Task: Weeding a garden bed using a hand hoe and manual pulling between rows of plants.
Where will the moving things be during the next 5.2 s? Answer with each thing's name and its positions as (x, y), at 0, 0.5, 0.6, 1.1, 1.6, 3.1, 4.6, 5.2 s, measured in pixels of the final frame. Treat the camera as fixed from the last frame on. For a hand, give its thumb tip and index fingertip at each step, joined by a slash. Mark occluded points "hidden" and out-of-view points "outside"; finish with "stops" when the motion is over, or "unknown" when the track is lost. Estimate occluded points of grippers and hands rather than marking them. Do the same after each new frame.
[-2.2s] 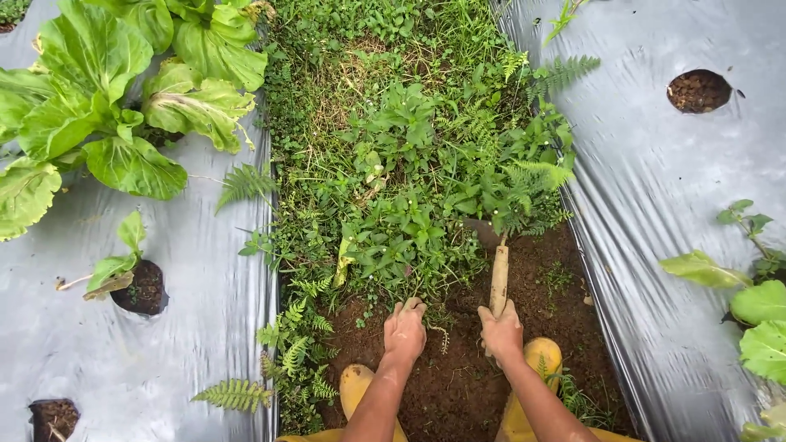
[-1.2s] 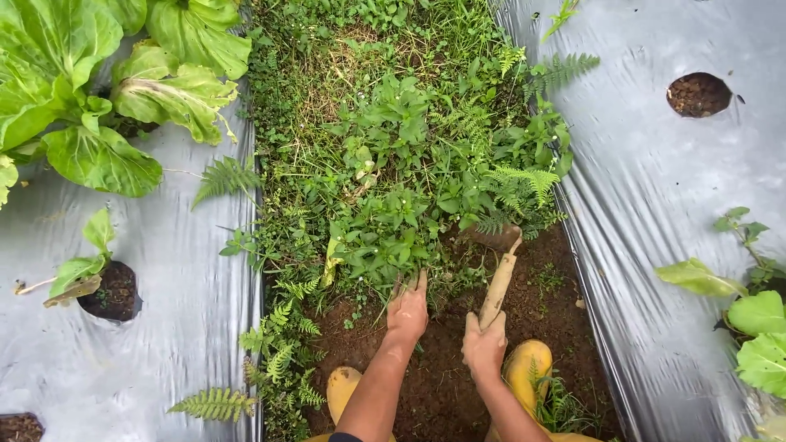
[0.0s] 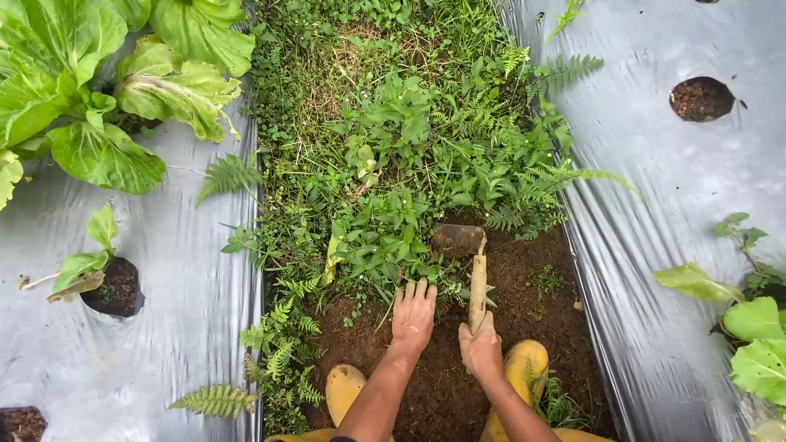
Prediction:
wooden-handled hand hoe: (479, 276) (507, 288) (508, 258) (459, 333) (510, 293) (492, 291) (508, 280) (435, 331)
left hand: (415, 313)/(432, 285) (416, 315)/(438, 285) (416, 311)/(438, 286) (412, 330)/(425, 311) (406, 334)/(423, 307) (382, 342)/(394, 320) (384, 343)/(396, 321) (376, 359)/(393, 319)
right hand: (464, 327)/(474, 323) (473, 328)/(484, 329) (476, 301)/(488, 305) (438, 383)/(453, 377) (472, 334)/(486, 338) (470, 339)/(482, 339) (480, 320)/(479, 335) (425, 382)/(439, 369)

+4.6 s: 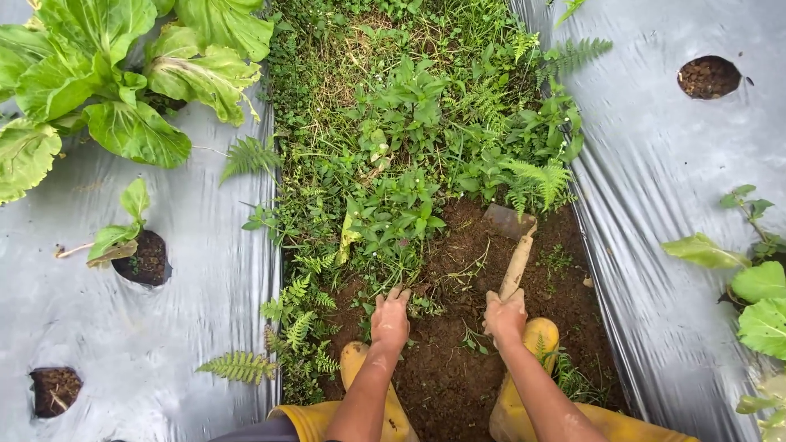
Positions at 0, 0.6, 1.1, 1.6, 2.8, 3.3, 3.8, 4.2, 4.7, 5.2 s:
wooden-handled hand hoe: (518, 258) (446, 306) (482, 236) (488, 228) (465, 230) (450, 262) (456, 265) (458, 238) (480, 227) (449, 246)
left hand: (397, 319)/(409, 298) (389, 332)/(406, 295) (396, 323)/(404, 300) (395, 322)/(404, 299) (394, 320)/(405, 297) (394, 310)/(420, 277) (384, 289)/(409, 244) (391, 287)/(406, 254) (388, 292)/(405, 255) (384, 296)/(404, 259)
right hand: (491, 297)/(489, 312) (437, 354)/(451, 343) (457, 278)/(458, 288) (461, 270)/(472, 272) (442, 277)/(446, 277) (443, 312)/(450, 305) (441, 307)/(450, 305) (447, 284)/(462, 280) (453, 268)/(467, 271) (440, 293)/(453, 287)

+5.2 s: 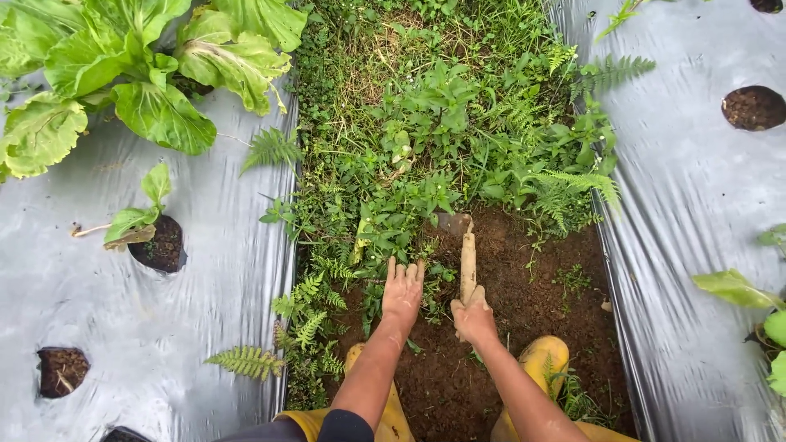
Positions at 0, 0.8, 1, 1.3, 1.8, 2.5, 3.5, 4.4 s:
wooden-handled hand hoe: (468, 257) (474, 320) (508, 274) (471, 318) (494, 291) (495, 297) (458, 376) (508, 362)
bunch of uprooted green weeds: hidden (422, 328) (421, 333) (419, 336) (419, 345) (418, 355) (426, 372) (426, 373)
left hand: (399, 302)/(421, 266) (393, 348)/(418, 311) (392, 347)/(420, 313) (389, 349)/(418, 318) (390, 361)/(413, 330) (394, 367)/(407, 337) (402, 375)/(428, 337) (406, 378)/(440, 344)
right hand: (455, 304)/(468, 298) (452, 366)/(476, 358) (472, 315)/(485, 318) (454, 368)/(468, 364) (468, 338)/(481, 335) (466, 343)/(478, 343) (444, 433)/(462, 430) (469, 400)/(481, 408)

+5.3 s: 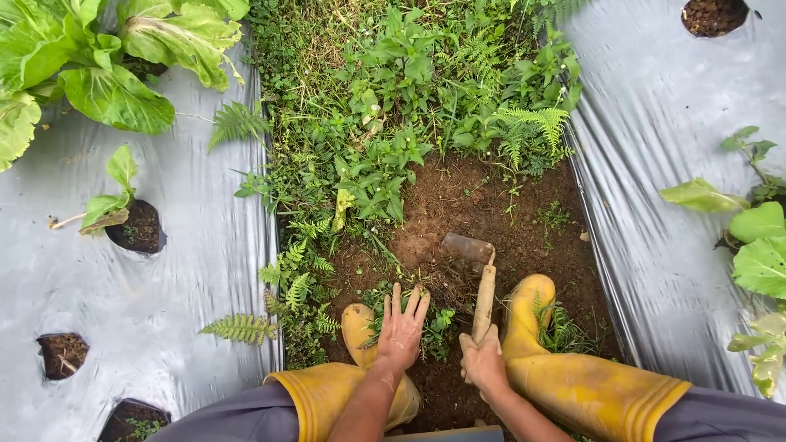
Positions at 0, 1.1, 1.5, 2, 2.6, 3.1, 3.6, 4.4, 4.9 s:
wooden-handled hand hoe: (485, 291) (606, 282) (596, 283) (613, 292) (613, 293) (567, 235) (562, 269) (464, 293) (473, 281)
bunch of uprooted green weeds: (420, 323) (531, 273) (538, 272) (548, 288) (544, 318) (537, 312) stops
left hand: (392, 334)/(428, 295) (517, 290)/(538, 236) (508, 278)/(550, 237) (517, 285)/(562, 243) (536, 321)/(555, 284) (530, 322)/(530, 273) (527, 318)/(520, 277) (422, 300)/(425, 267) (426, 317)/(435, 285)
right hand: (464, 335)/(478, 330) (568, 342)/(589, 349) (563, 338)/(588, 345) (580, 356)/(608, 366) (597, 363)/(624, 368) (578, 296)/(587, 284) (562, 331)/(581, 326) (451, 341)/(460, 333) (453, 328)/(467, 322)

